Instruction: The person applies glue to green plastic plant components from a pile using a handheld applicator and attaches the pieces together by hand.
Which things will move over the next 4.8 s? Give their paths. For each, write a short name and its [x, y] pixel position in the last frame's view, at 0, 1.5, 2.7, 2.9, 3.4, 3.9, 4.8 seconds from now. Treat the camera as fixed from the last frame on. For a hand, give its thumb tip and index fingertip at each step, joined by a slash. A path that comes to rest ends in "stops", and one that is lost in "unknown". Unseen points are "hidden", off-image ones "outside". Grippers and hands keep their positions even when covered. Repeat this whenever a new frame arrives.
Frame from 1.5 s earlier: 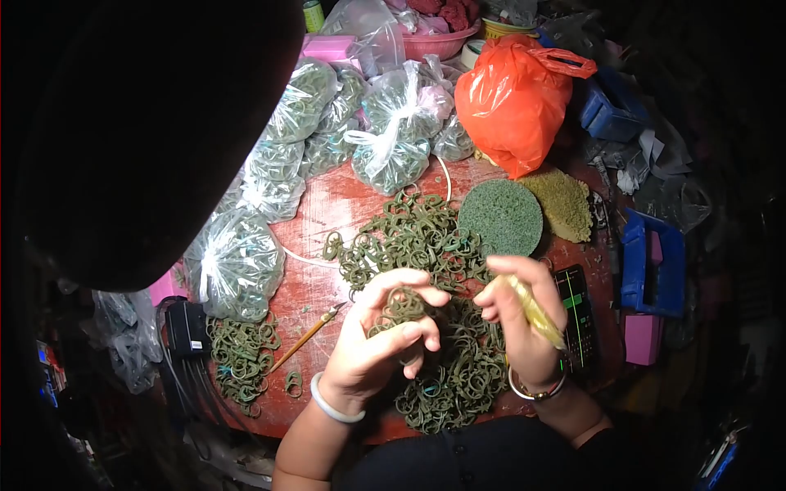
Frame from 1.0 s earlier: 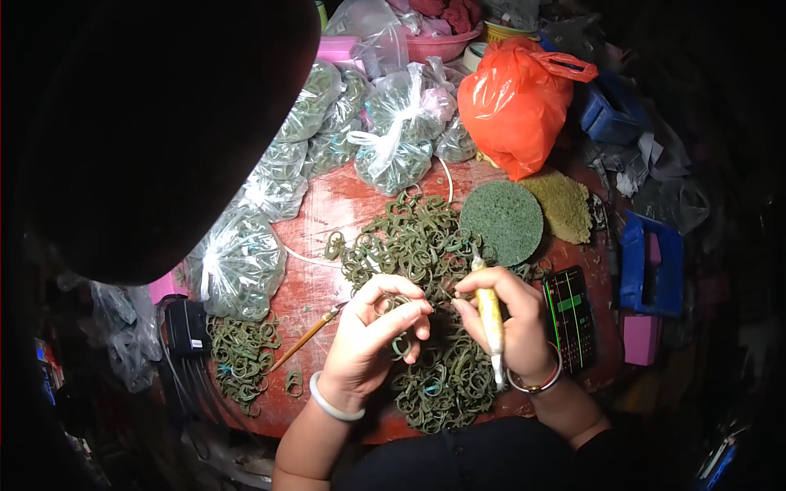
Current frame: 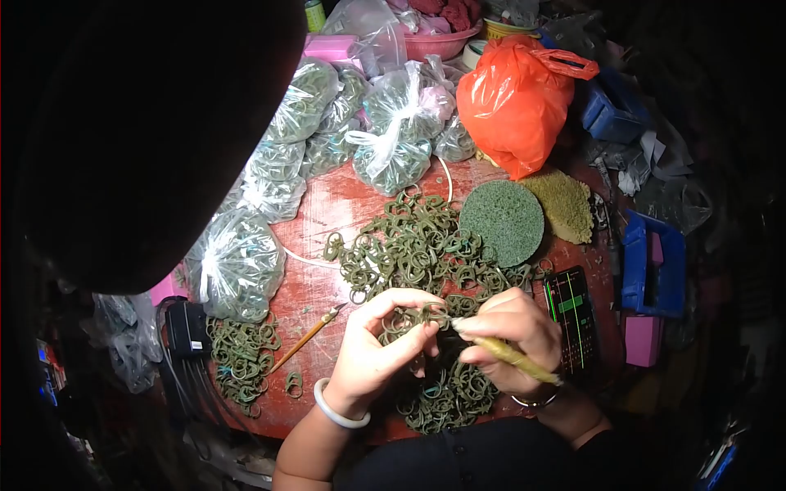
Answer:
yellow-handled applicator tool: [506, 352] [505, 355] [517, 320] [520, 327] [503, 343] [500, 337] [504, 331]
right hand: [456, 358]/[467, 321] [452, 347]/[453, 327] [470, 340]/[466, 321] [478, 337]/[469, 321] [459, 342]/[458, 322] [463, 346]/[457, 328] [468, 344]/[459, 316]

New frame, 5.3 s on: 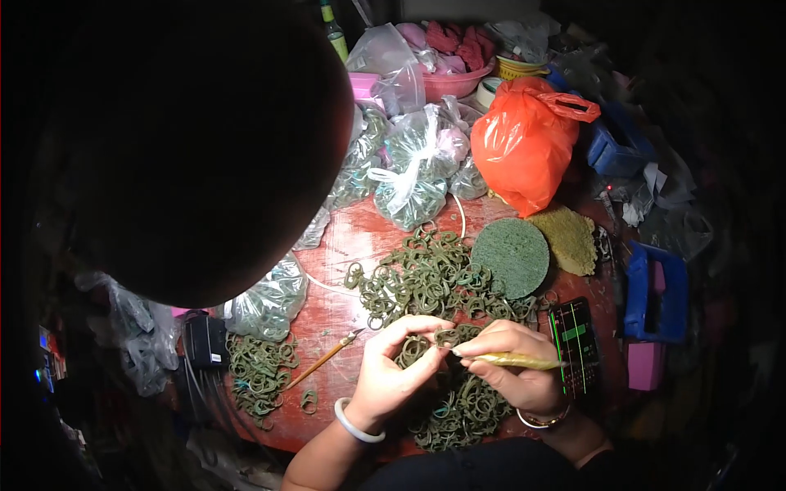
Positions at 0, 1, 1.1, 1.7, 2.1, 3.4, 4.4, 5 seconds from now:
yellow-handled applicator tool: [508, 360] [515, 355] [517, 354] [527, 348] [522, 350] [527, 352] [527, 349] [519, 352]
bunch of green plastic rings: [422, 346] [425, 347] [425, 346] [426, 349] [425, 352] [429, 360] [423, 367] [416, 365]
left hand: [445, 348]/[445, 324] [444, 354]/[448, 323] [445, 352]/[449, 325] [439, 351]/[451, 328] [441, 351]/[450, 337] [435, 352]/[447, 344] [436, 350]/[449, 344] [422, 347]/[440, 339]
right hand: [471, 367]/[467, 350] [475, 360]/[478, 336] [474, 362]/[476, 338] [482, 353]/[485, 332] [476, 359]/[479, 345] [478, 364]/[483, 347] [479, 363]/[483, 348] [477, 354]/[479, 339]

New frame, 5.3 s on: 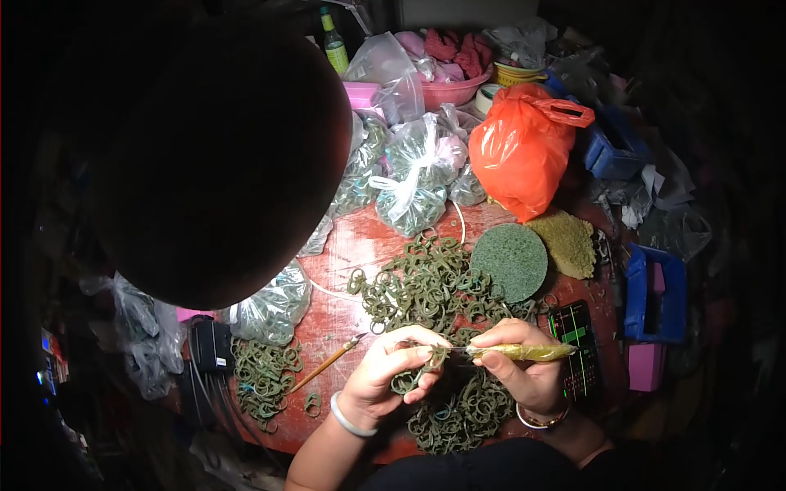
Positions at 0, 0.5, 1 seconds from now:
yellow-handled applicator tool: [521, 352] [519, 369] [513, 383]
right hand: [480, 356]/[479, 342] [477, 360]/[481, 343] [466, 368]/[469, 350]

